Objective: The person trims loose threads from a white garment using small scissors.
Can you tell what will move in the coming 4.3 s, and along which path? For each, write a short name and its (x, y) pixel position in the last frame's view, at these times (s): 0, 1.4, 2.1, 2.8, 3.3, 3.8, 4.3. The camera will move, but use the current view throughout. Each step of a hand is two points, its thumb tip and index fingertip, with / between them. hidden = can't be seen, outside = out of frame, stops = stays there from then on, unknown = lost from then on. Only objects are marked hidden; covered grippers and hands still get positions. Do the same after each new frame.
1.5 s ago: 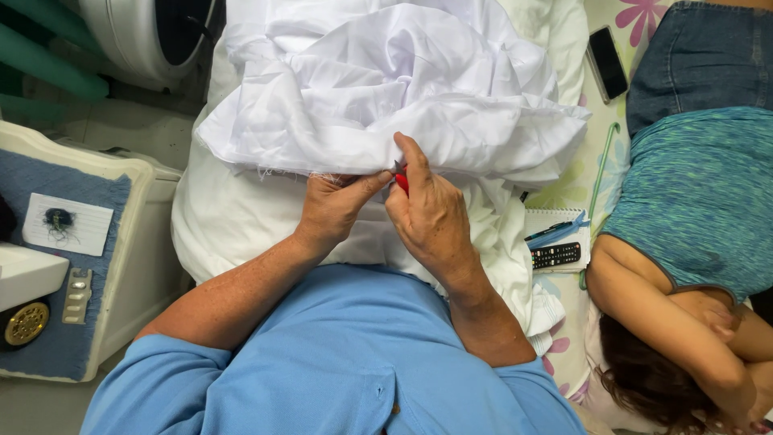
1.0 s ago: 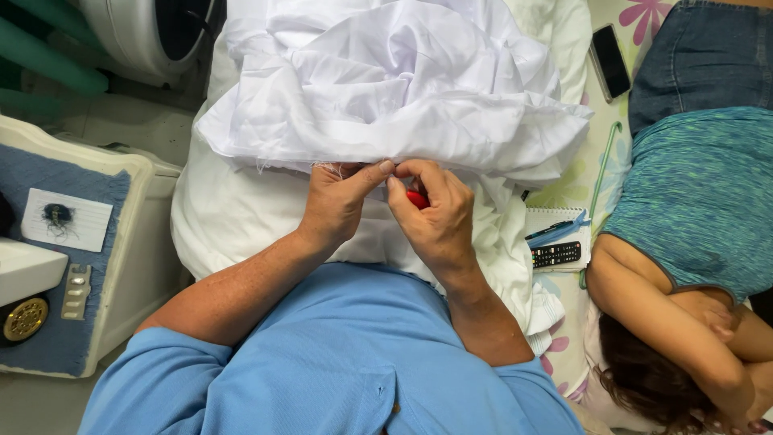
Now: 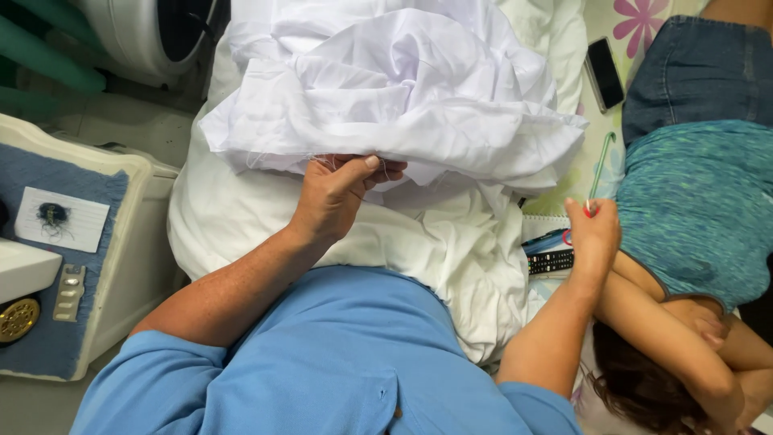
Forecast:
small red scissors: (589, 209) (412, 183) stops
right hand: (568, 204)/(586, 209) (393, 185)/(401, 165) (392, 184)/(401, 165) (398, 182)/(409, 159) (397, 184)/(407, 161) stops

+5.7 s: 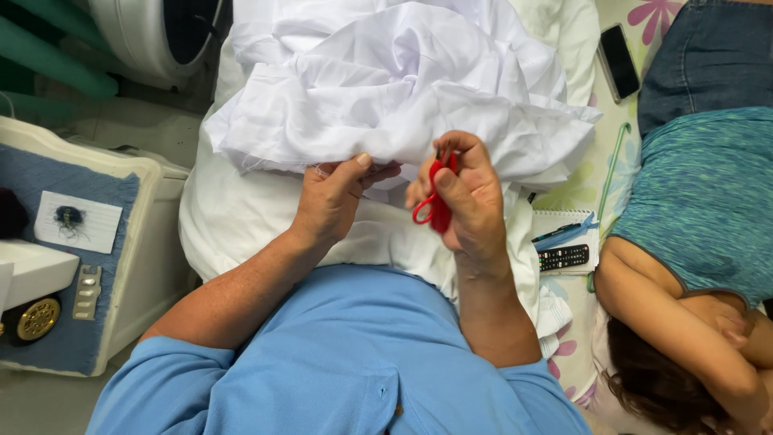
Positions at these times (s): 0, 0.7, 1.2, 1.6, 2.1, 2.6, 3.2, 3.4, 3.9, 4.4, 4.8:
small red scissors: (440, 188) (443, 174) (418, 184) (417, 183) (418, 184) (416, 182) (408, 180) (406, 178) (409, 193) (449, 174) (427, 177)
left hand: (368, 153)/(373, 146) (387, 171)/(389, 160) (385, 169)/(386, 150) (388, 172)/(387, 149) (392, 171)/(389, 151) (390, 174)/(388, 150) (388, 174)/(384, 148) (388, 171)/(386, 149) (389, 175)/(386, 151) (362, 155)/(368, 148) (378, 164)/(382, 152)
right hand: (442, 169)/(444, 139) (418, 168)/(433, 150) (398, 188)/(405, 163) (399, 187)/(405, 163) (400, 187)/(404, 164) (398, 189)/(405, 163) (396, 183)/(400, 157) (399, 178)/(397, 155) (403, 179)/(404, 153) (426, 168)/(437, 154) (407, 172)/(410, 161)

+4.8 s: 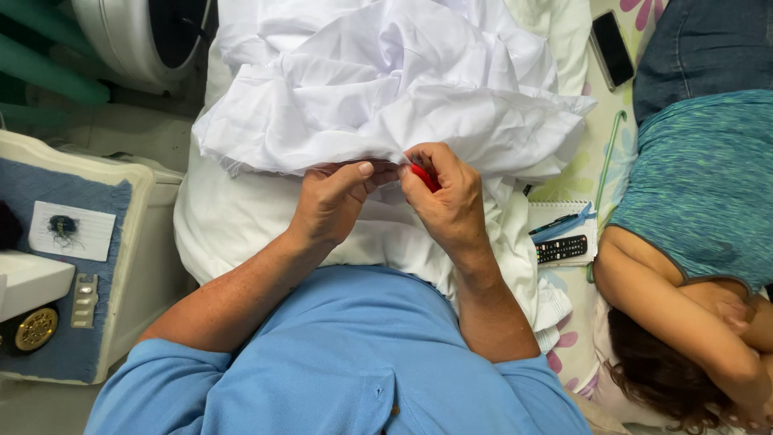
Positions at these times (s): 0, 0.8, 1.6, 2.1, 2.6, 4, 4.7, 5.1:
small red scissors: (422, 175) (415, 181) (411, 178) (408, 178) (406, 179) (441, 182) (451, 180) (418, 184)
left hand: (371, 164)/(375, 151) (381, 159)/(381, 146) (388, 161)/(382, 146) (383, 159)/(378, 147) (381, 169)/(377, 150) (363, 153)/(366, 150) (373, 153)/(384, 151) (372, 156)/(384, 150)
right hand: (400, 171)/(404, 160) (398, 181)/(404, 161) (394, 180)/(399, 159) (390, 181)/(394, 159) (392, 180)/(393, 158) (424, 170)/(424, 163) (426, 177)/(447, 156) (403, 185)/(408, 163)

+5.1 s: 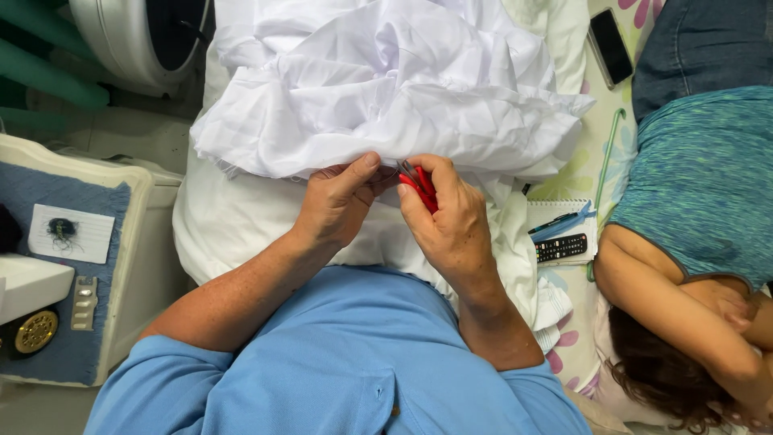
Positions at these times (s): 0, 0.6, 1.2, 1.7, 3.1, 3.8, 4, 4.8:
white garment: (389, 87) (384, 86) (388, 76) (401, 79) (396, 60) (348, 83) (348, 74) (396, 78)
small red scissors: (417, 185) (412, 183) (421, 173) (425, 164) (596, 157) (498, 113) (470, 130) (409, 165)
left hand: (371, 157)/(383, 151) (369, 162)/(381, 156) (381, 149)/(390, 149) (403, 158)/(408, 146) (384, 103)/(404, 111) (326, 123)/(333, 114) (314, 137)/(338, 141) (377, 151)/(381, 142)
right hand: (402, 187)/(407, 164) (398, 185)/(403, 164) (404, 177)/(422, 144) (423, 167)/(428, 127) (578, 151)/(593, 158) (490, 101)/(489, 72) (468, 127)/(462, 113) (391, 176)/(397, 145)

